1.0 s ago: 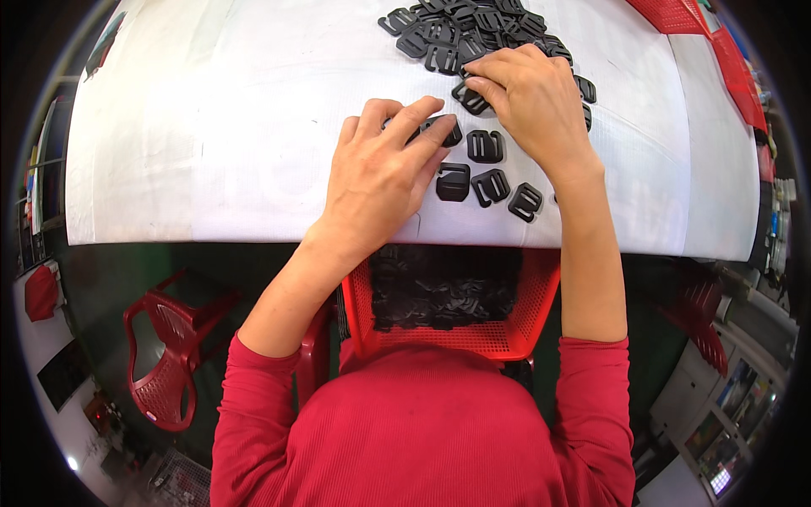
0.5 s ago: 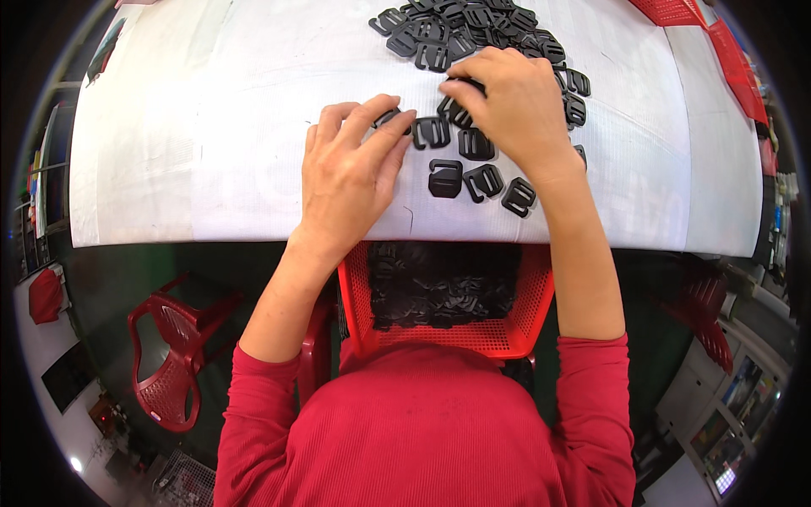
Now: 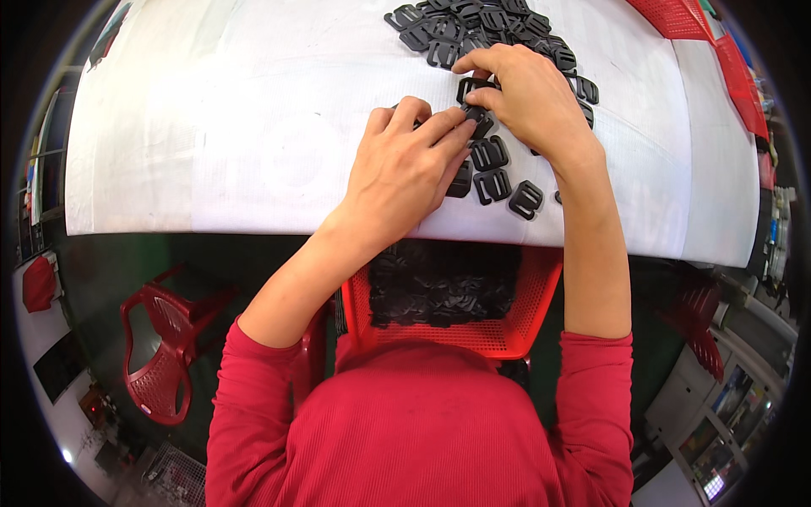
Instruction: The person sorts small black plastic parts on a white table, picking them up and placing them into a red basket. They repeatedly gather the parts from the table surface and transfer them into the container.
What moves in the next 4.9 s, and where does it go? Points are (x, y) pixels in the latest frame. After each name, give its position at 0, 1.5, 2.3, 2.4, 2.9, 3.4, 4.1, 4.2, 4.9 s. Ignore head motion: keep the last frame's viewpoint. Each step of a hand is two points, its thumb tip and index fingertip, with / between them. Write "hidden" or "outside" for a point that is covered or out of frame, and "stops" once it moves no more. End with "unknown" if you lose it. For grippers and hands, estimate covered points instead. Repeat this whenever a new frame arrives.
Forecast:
black plastic buckle: (492, 186) (466, 192) hidden hidden hidden hidden hidden hidden hidden
black plastic buckle: hidden hidden (559, 195) (543, 210) stops
black plastic buckle: hidden hidden (582, 167) (582, 167) (578, 175) (528, 180) stops
left hand: (455, 151)/(469, 124) (432, 137)/(452, 80) (535, 165)/(564, 149) (537, 160)/(563, 147) (544, 166)/(563, 150) (527, 135)/(547, 110) (525, 105)/(542, 88) (520, 110)/(538, 93) (500, 75)/(512, 54)
right hand: (472, 90)/(464, 68) (452, 170)/(482, 109) (550, 224)/(561, 200) (554, 218)/(565, 194) (573, 153)/(584, 125) (560, 132)/(572, 110) (560, 60)/(553, 38) (573, 67)/(567, 45) (549, 71)/(549, 55)

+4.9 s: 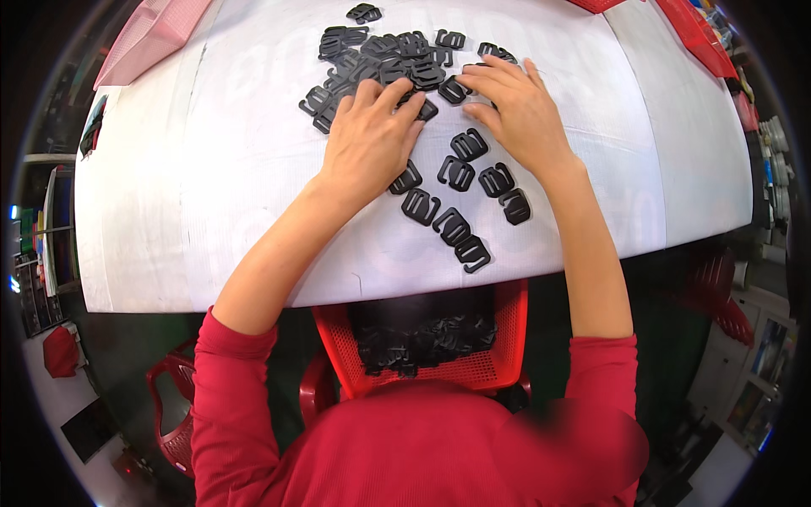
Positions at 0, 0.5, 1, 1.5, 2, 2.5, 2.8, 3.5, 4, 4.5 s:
black plastic buckle: (469, 144) (469, 144) (468, 188) (430, 221) (393, 255) (401, 291) (386, 275) (362, 266) (383, 264) (436, 241)
left hand: (415, 127)/(421, 101) (455, 153)/(444, 129) (440, 174)/(452, 194) (400, 260)/(402, 281) (385, 270)/(387, 295) (376, 287)/(388, 308) (347, 271)/(379, 278) (344, 258)/(377, 264) (387, 239)/(374, 192) (453, 273)/(446, 163)
right hand: (464, 104)/(461, 87) (505, 111)/(508, 91) (476, 193)/(476, 172) (403, 191)/(399, 166) (412, 205)/(386, 177) (436, 181)/(430, 159) (395, 272)/(390, 274) (410, 283)/(415, 265) (499, 225)/(511, 199) (449, 213)/(447, 175)

